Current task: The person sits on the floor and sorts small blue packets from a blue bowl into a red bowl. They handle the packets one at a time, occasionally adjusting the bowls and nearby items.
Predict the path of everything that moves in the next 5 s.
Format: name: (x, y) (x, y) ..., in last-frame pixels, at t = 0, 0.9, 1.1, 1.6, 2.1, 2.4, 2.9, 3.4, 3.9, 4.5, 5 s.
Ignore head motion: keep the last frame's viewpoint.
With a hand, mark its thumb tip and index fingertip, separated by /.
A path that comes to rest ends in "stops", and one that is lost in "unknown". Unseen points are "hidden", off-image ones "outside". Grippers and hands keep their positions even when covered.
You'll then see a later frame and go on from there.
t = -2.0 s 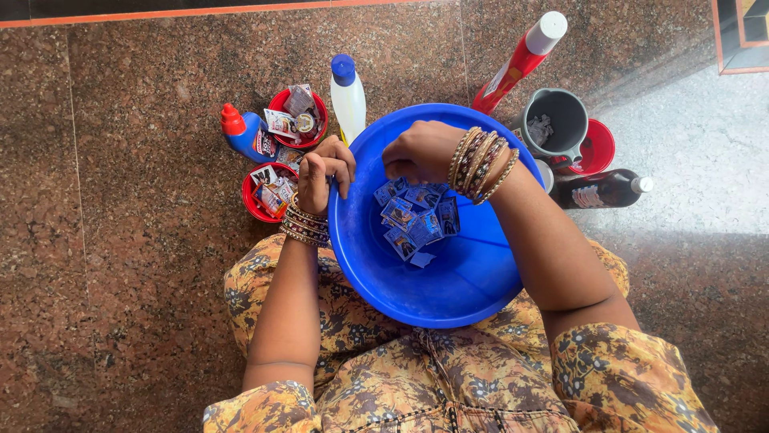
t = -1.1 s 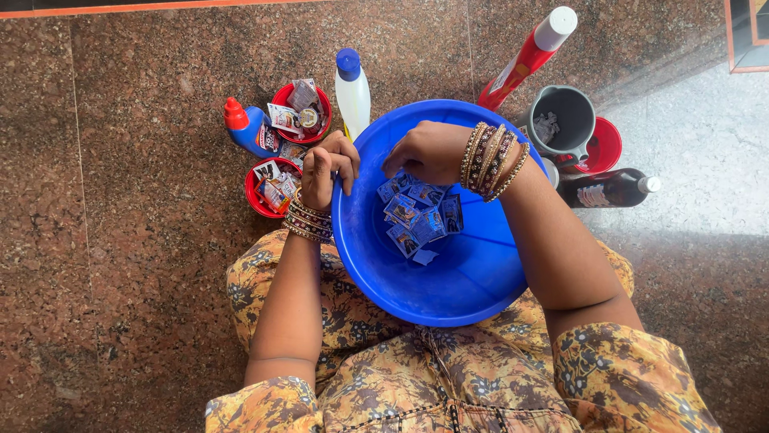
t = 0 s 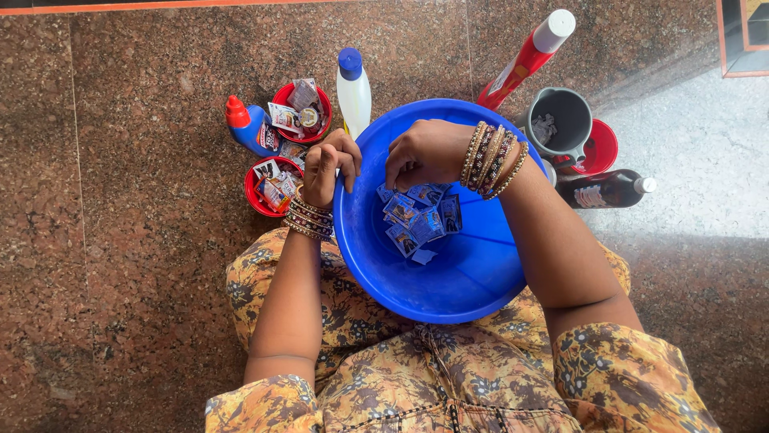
blue plastic bucket: (440, 212) (437, 204) (432, 210) (401, 193) (440, 197) (447, 197) (446, 201) (438, 198) (424, 198) stops
left hand: (325, 145)/(346, 189) (325, 147)/(342, 180) (335, 147)/(346, 159) (290, 153)/(309, 165) (345, 141)/(335, 123) (361, 144)/(355, 136) (255, 119)/(255, 125) (286, 126)/(293, 127) (310, 137)/(344, 163) (303, 133)/(336, 165) (311, 134)/(340, 161)
right hand: (403, 188)/(392, 189) (379, 163)/(378, 150) (378, 149)/(379, 134) (361, 137)/(360, 128) (377, 143)/(351, 112) (372, 151)/(369, 133) (384, 142)/(378, 104) (374, 143)/(368, 114) (368, 140)/(358, 109) (374, 176)/(375, 170) (377, 201)/(381, 199)

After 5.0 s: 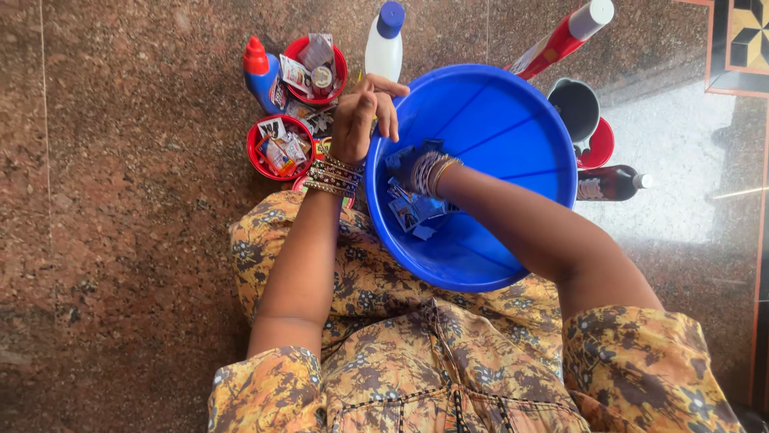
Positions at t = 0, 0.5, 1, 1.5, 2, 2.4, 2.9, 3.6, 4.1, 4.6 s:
blue plastic bucket: (470, 178) (471, 177) (470, 178) (473, 181) (480, 184) (488, 191) (487, 188) (479, 192) (477, 190) (470, 181)
white and silver foil sachet: hidden hidden hidden hidden (442, 135) (436, 132) (408, 129) (356, 89) (318, 124) (318, 124)
left hand: (365, 93)/(383, 129) (366, 98)/(385, 129) (365, 96)/(378, 135) (367, 98)/(381, 137) (375, 108)/(371, 141) (399, 113)/(377, 148) (389, 125)/(405, 100) (349, 84)/(351, 82) (258, 67)/(240, 53) (259, 74)/(258, 69)
right hand: (394, 177)/(396, 175) (383, 187)/(392, 181) (391, 182)/(385, 174) (398, 202)/(401, 187) (458, 135)/(432, 114) (458, 122)/(443, 107) (438, 110)/(445, 109) (422, 125)/(409, 88) (422, 122)/(410, 89) (415, 120)/(409, 86)

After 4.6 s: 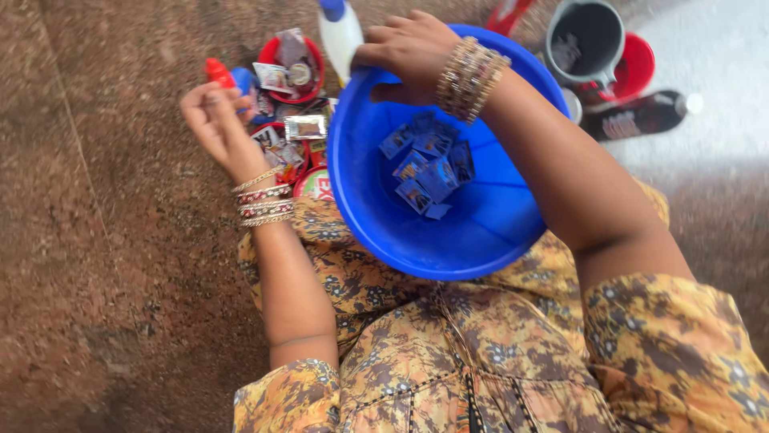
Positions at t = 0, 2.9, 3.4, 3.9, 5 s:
small white paper scrap: (437, 210) hidden hidden hidden (441, 124)
left hand: (215, 90)/(216, 85) (459, 202)/(450, 203) (459, 203)/(448, 204) (463, 203)/(450, 204) (461, 138)/(443, 117)

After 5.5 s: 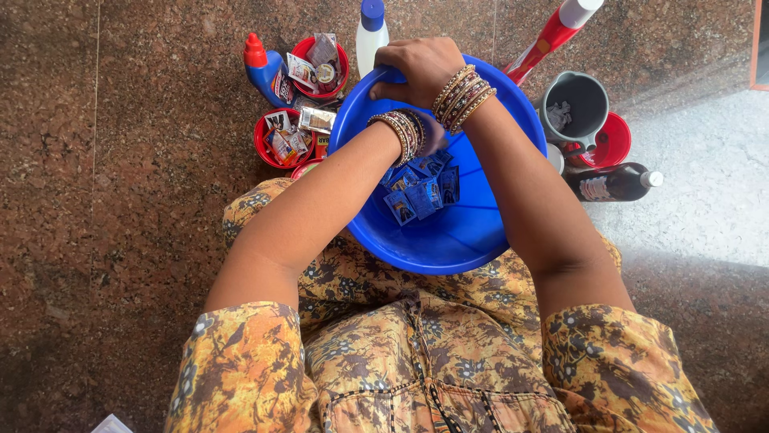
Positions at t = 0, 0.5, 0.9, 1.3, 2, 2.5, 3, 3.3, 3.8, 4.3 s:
blue plastic bucket: (437, 165) (437, 167) (439, 175) (439, 174) (438, 174) (438, 175) (438, 176) (436, 174) (443, 169) (438, 183)
left hand: (441, 148)/(435, 139) (457, 153)/(460, 141) (444, 130)/(450, 118) (462, 130)/(467, 117) (441, 135)/(440, 142) (456, 133)/(457, 123) (451, 109)/(450, 112) (455, 134)/(449, 130) (423, 134)/(410, 138) (415, 169)/(423, 159)
right hand: (373, 98)/(387, 69) (375, 104)/(393, 70) (374, 107)/(397, 73) (375, 106)/(395, 71) (376, 104)/(392, 70) (373, 101)/(390, 71) (381, 87)/(390, 72) (388, 71)/(393, 64) (392, 67)/(401, 66) (390, 75)/(398, 75)

